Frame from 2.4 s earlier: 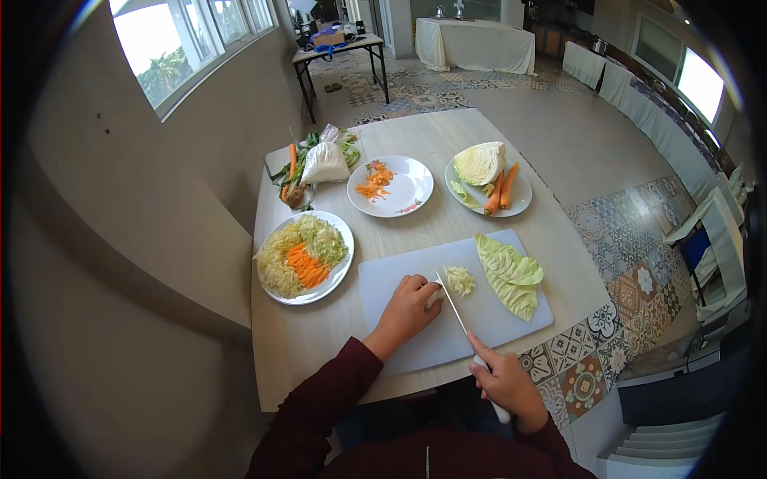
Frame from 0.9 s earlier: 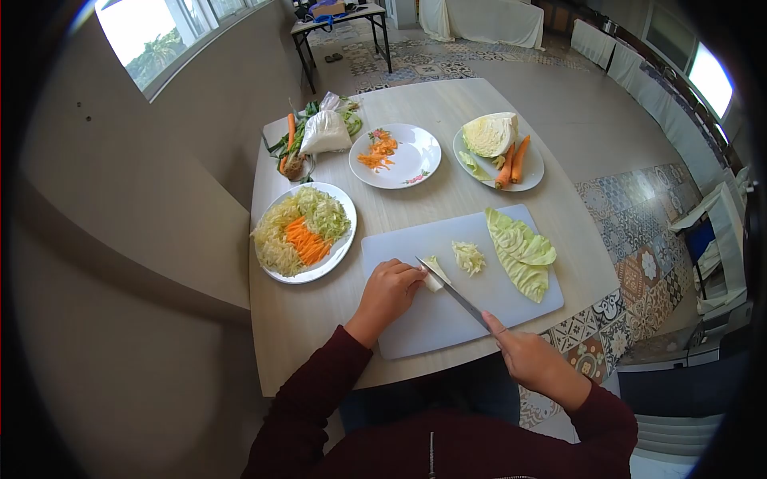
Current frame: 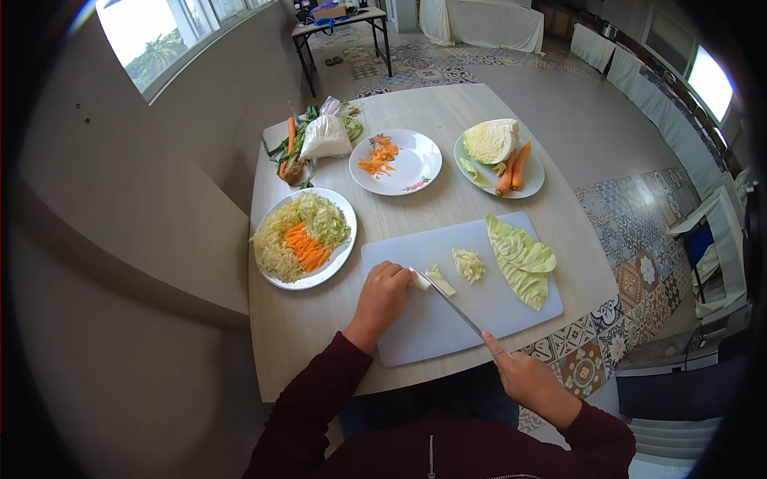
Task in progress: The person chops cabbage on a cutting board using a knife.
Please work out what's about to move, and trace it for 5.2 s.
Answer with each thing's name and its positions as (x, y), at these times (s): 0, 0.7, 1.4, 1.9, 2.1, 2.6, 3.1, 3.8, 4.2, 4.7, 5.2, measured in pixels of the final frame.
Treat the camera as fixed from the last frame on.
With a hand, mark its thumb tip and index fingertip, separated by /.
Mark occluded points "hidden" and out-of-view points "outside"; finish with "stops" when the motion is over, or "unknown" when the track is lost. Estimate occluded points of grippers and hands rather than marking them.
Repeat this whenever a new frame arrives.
kitchen knife with white handle: (475, 328) (507, 325) (487, 326) (476, 315) (476, 316) (483, 328) (481, 328) (487, 338) (492, 331) (484, 329) (479, 330)
white cabbage stem piece: (418, 279) (395, 264) stops
left hand: (406, 282)/(410, 280) (441, 294)/(446, 278) (445, 293)/(447, 285) (445, 287)/(448, 279) stops
right hand: (502, 368)/(486, 330) (516, 356)/(517, 319) (494, 353)/(492, 319) (484, 349)/(484, 312) (483, 350)/(482, 313) (487, 357)/(485, 321) (484, 358)/(483, 321) (495, 370)/(491, 333) (496, 363)/(494, 327) (490, 359)/(488, 323) (486, 360)/(483, 325)

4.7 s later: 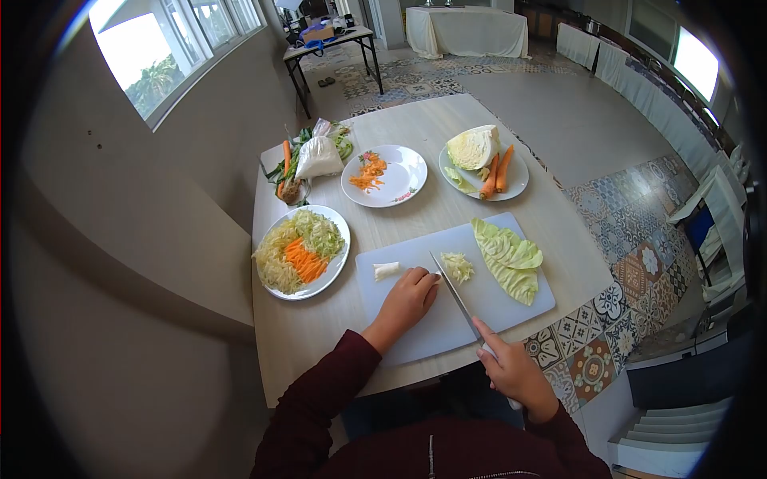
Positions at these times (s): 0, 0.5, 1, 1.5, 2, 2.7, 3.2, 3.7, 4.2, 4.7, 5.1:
kitchen knife with white handle: (473, 325) (469, 326) (474, 337) (456, 309) (471, 335) (475, 324) (470, 328) (471, 329) (474, 337) (464, 326) (469, 336)
right hand: (481, 353)/(477, 319) (478, 354)/(472, 321) (481, 368)/(478, 337) (462, 337)/(458, 306) (476, 360)/(471, 327) (482, 352)/(476, 318) (478, 357)/(473, 322) (477, 361)/(472, 327) (478, 365)/(473, 330) (467, 351)/(463, 318) (471, 362)/(468, 328)

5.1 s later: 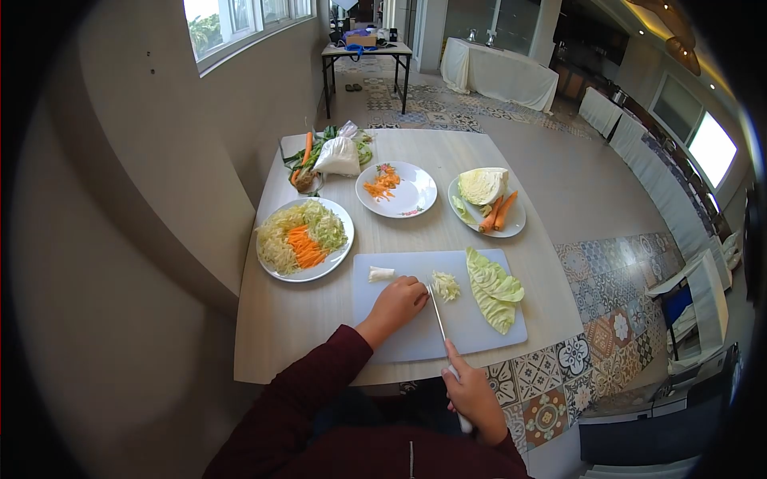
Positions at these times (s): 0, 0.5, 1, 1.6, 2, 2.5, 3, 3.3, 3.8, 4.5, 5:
kitchen knife with white handle: (447, 348) (444, 335) (448, 335) (447, 342) (447, 342) (442, 331) (449, 347) (455, 357) (450, 340) (447, 341) (452, 352)
right hand: (445, 372)/(447, 341) (444, 362)/(446, 331) (450, 366)/(451, 334) (448, 369)/(450, 339) (447, 369)/(448, 338) (440, 354)/(443, 326) (449, 372)/(450, 341) (454, 380)/(455, 348) (450, 365)/(451, 338) (448, 369)/(450, 340) (453, 377)/(454, 347)

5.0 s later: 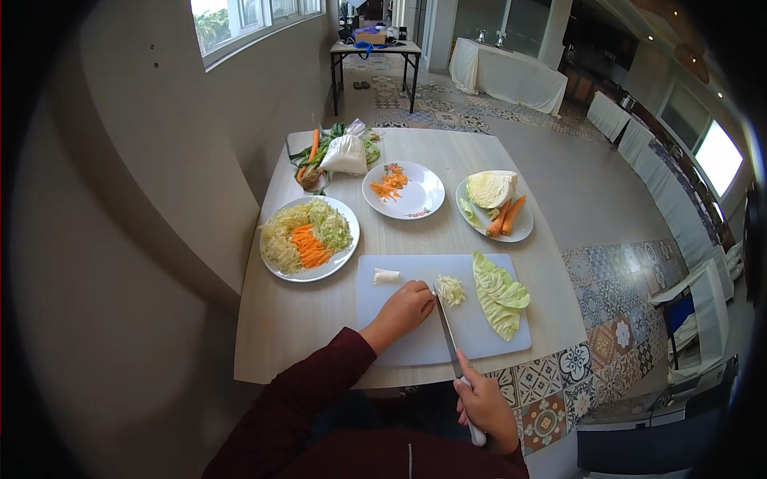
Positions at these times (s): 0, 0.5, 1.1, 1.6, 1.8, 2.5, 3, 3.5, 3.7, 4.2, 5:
kitchen knife with white handle: (455, 358) (447, 338) (458, 361) (449, 344) (451, 345) (450, 345) (453, 355) (446, 332) (448, 343) (454, 357) (446, 329)
right hand: (456, 384)/(457, 353) (445, 361)/(448, 331) (457, 388)/(458, 354) (448, 371)/(451, 338) (451, 372)/(454, 340) (451, 373)/(453, 343) (454, 381)/(456, 349) (444, 357)/(447, 327) (447, 369)/(450, 338) (453, 382)/(455, 350) (446, 352)/(447, 322)

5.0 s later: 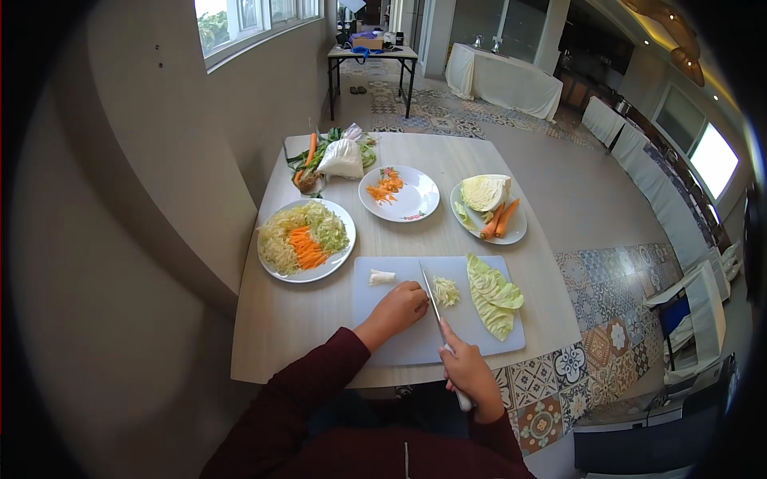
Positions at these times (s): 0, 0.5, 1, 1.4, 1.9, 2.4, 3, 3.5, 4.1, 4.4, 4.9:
kitchen knife with white handle: (441, 328) (448, 345) (451, 344) (450, 342) (446, 346) (445, 351) (441, 336) (446, 347) (445, 344) stops
right hand: (441, 351)/(442, 322) (449, 371)/(450, 341) (452, 371)/(453, 341) (451, 370)/(452, 338) (445, 372)/(447, 340) (446, 378)/(449, 348) (438, 360)/(443, 330) (445, 375)/(448, 343) unknown

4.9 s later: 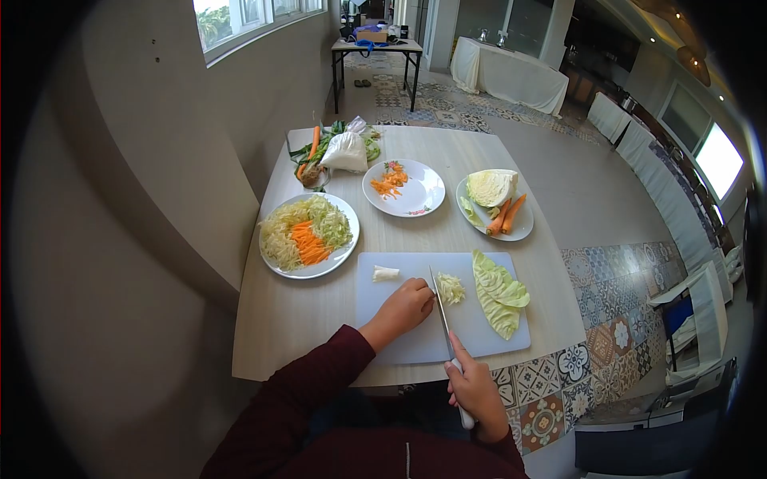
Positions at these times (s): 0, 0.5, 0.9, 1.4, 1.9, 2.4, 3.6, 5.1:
kitchen knife with white handle: (448, 338) (450, 346) (448, 338) (445, 329) (457, 360) (449, 334) (448, 343) (448, 347)
right hand: (448, 367)/(450, 334) (448, 373)/(451, 342) (446, 363)/(450, 333) (441, 354)/(446, 324) (456, 387)/(457, 355) (450, 362)/(451, 330) (449, 371)/(451, 341) (445, 374)/(449, 341)

